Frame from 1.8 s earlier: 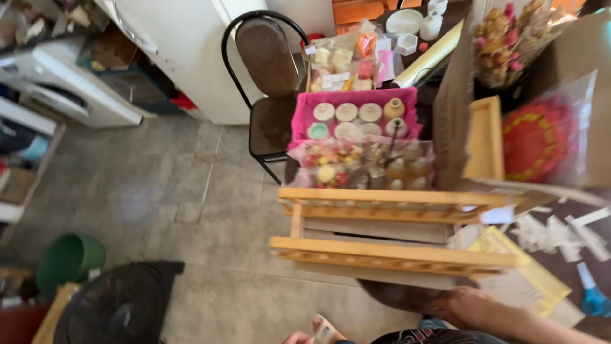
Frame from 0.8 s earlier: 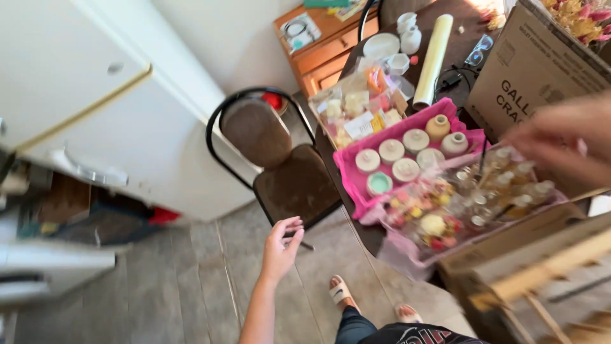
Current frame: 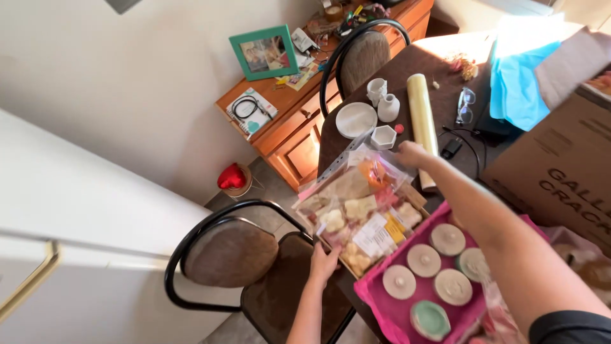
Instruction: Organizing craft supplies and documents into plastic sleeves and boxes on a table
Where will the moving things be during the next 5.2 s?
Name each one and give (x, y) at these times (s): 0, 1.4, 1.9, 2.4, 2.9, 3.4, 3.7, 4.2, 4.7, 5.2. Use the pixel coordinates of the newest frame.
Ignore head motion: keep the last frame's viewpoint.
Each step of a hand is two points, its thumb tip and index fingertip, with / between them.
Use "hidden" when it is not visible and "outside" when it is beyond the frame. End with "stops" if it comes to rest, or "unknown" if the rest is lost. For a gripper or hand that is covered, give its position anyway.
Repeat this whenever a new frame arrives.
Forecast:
clear plastic sleeve with white paper: (353, 177) (399, 95) outside hidden hidden hidden outside hidden hidden hidden
printed paper sheet: hidden (409, 98) hidden hidden hidden outside hidden hidden hidden hidden
left hand: (343, 245)/(325, 240) (334, 249)/(331, 262) outside/(469, 300) unknown
right hand: (392, 158)/(398, 157) (416, 50)/(425, 42) unknown

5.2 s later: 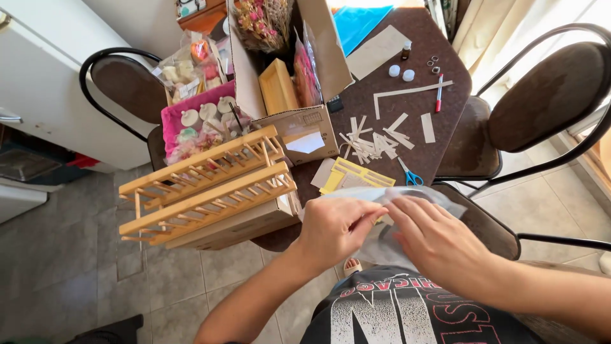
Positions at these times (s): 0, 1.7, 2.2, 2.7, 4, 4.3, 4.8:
clear plastic sleeve with white paper: (391, 220) (393, 221) (388, 195) (387, 196) (336, 37) (282, 73) (285, 80)
left hand: (383, 214)/(384, 211) (378, 203)/(374, 209) (364, 179)/(362, 179) (361, 178)/(360, 181) (335, 92)/(319, 92) (297, 131)/(285, 140) (361, 240)/(357, 214)
right hand: (397, 235)/(387, 208) (428, 206)/(416, 196) unknown

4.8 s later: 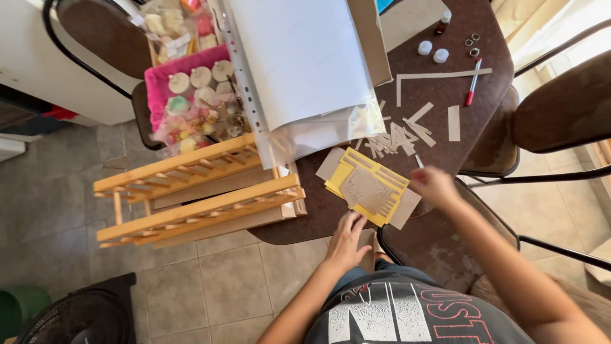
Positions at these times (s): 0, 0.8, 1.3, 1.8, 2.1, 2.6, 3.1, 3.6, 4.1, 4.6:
clear plastic sleeve with white paper: (301, 67) (301, 67) (301, 67) (301, 67) (301, 67) (304, 50) (295, 36) (295, 44) (314, 58) (319, 67)
stack of yellow and brown cut papers: (368, 187) (378, 199) (382, 203) (403, 215) (432, 208) (488, 224) (383, 232) (389, 226) (382, 207) (398, 210)
left hand: (370, 247)/(369, 219) (382, 230)/(387, 206) (377, 208)/(369, 185) (382, 214)/(371, 191) (377, 263)/(386, 253) (318, 154)/(328, 121) (309, 99)/(305, 101) (306, 119)/(363, 92) (321, 137)/(387, 107) (320, 157)/(385, 120)
right hand: (415, 179)/(417, 169) (391, 219)/(397, 221) (392, 221)/(403, 222) (414, 230)/(421, 232) (455, 230)/(457, 222) (516, 253)/(521, 236) (409, 268)/(414, 247) (404, 262)/(419, 249) (393, 241)/(409, 227) (408, 241)/(422, 234)

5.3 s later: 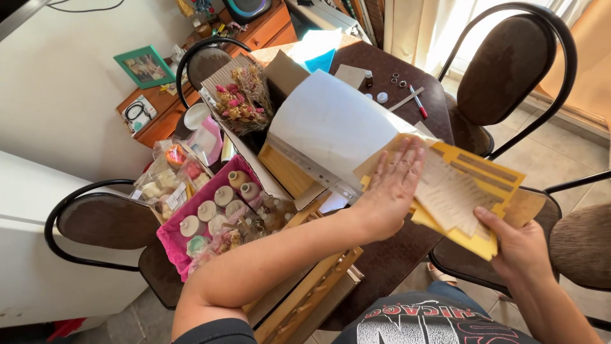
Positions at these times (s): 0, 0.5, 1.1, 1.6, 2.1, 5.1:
clear plastic sleeve with white paper: (339, 134) (345, 134) (340, 128) (345, 125) (345, 124) (479, 239)
stack of yellow and brown cut papers: (449, 191) (481, 191) (476, 202) (479, 213) (466, 193) (577, 132)
left hand: (384, 204)/(421, 151) (385, 197)/(427, 150) (394, 191)/(414, 136) (391, 207)/(417, 141) (383, 197)/(415, 143) (503, 280)/(501, 233)
right hand: (477, 214)/(481, 200) (509, 213)/(514, 201) (512, 227)/(516, 213) (510, 237)/(514, 224) (503, 212)/(508, 203) outside

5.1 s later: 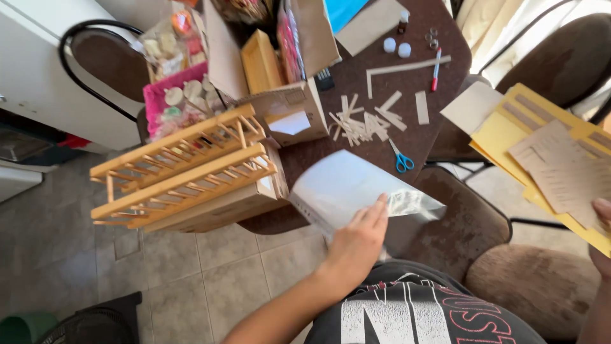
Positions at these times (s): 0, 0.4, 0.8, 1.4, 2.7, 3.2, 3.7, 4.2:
clear plastic sleeve with white paper: (358, 196) (347, 187) (349, 180) (355, 178) (346, 178) (354, 175) stops
stack of yellow and brown cut papers: (549, 162) (523, 217) (467, 241) (447, 237) (428, 232) (434, 224) (415, 214) (424, 202)
left hand: (366, 239)/(387, 204) (390, 220)/(394, 212) (371, 201)/(396, 183) (392, 189)/(413, 177) (390, 201)/(382, 201) (399, 210)/(397, 214) (405, 213)/(402, 214) (398, 228)/(379, 218)
right hand: (608, 217)/(598, 199) (550, 240)/(559, 233) (500, 261)/(503, 254) (477, 255)/(478, 246) (450, 241)/(453, 238) (452, 236)/(456, 233) (437, 224)/(441, 223) (447, 215)/(451, 213)

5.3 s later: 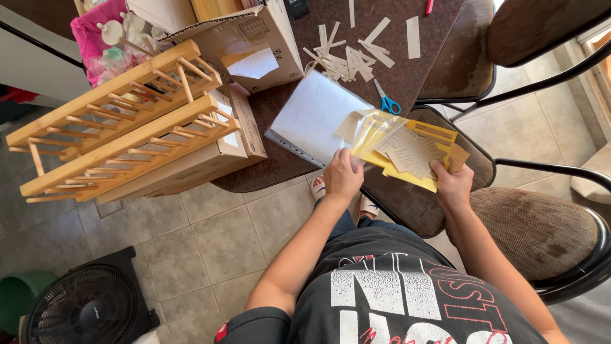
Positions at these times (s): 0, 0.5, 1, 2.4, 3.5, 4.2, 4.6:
clear plastic sleeve with white paper: (332, 126) (332, 132) (324, 137) (334, 129) (293, 180) (301, 102) (304, 112)
stack of yellow and brown cut papers: (406, 148) (387, 162) (359, 164) (322, 115) (274, 166) (287, 95) (290, 103)
blue-handled scissors: (387, 100) (387, 100) (387, 100) (387, 100) (385, 109) (426, 39) (426, 39)
left hand: (358, 167)/(351, 162) (375, 182)/(375, 180) (377, 176)/(377, 167) (350, 143)/(348, 142) (268, 196)/(277, 198) (286, 125)/(287, 136) (291, 137)/(293, 136)
right hand: (431, 160)/(437, 155) (404, 179)/(411, 174) (373, 182)/(378, 170) (379, 167)/(380, 163) (379, 119)/(392, 115) (388, 55)/(393, 55) (381, 61)/(388, 65)

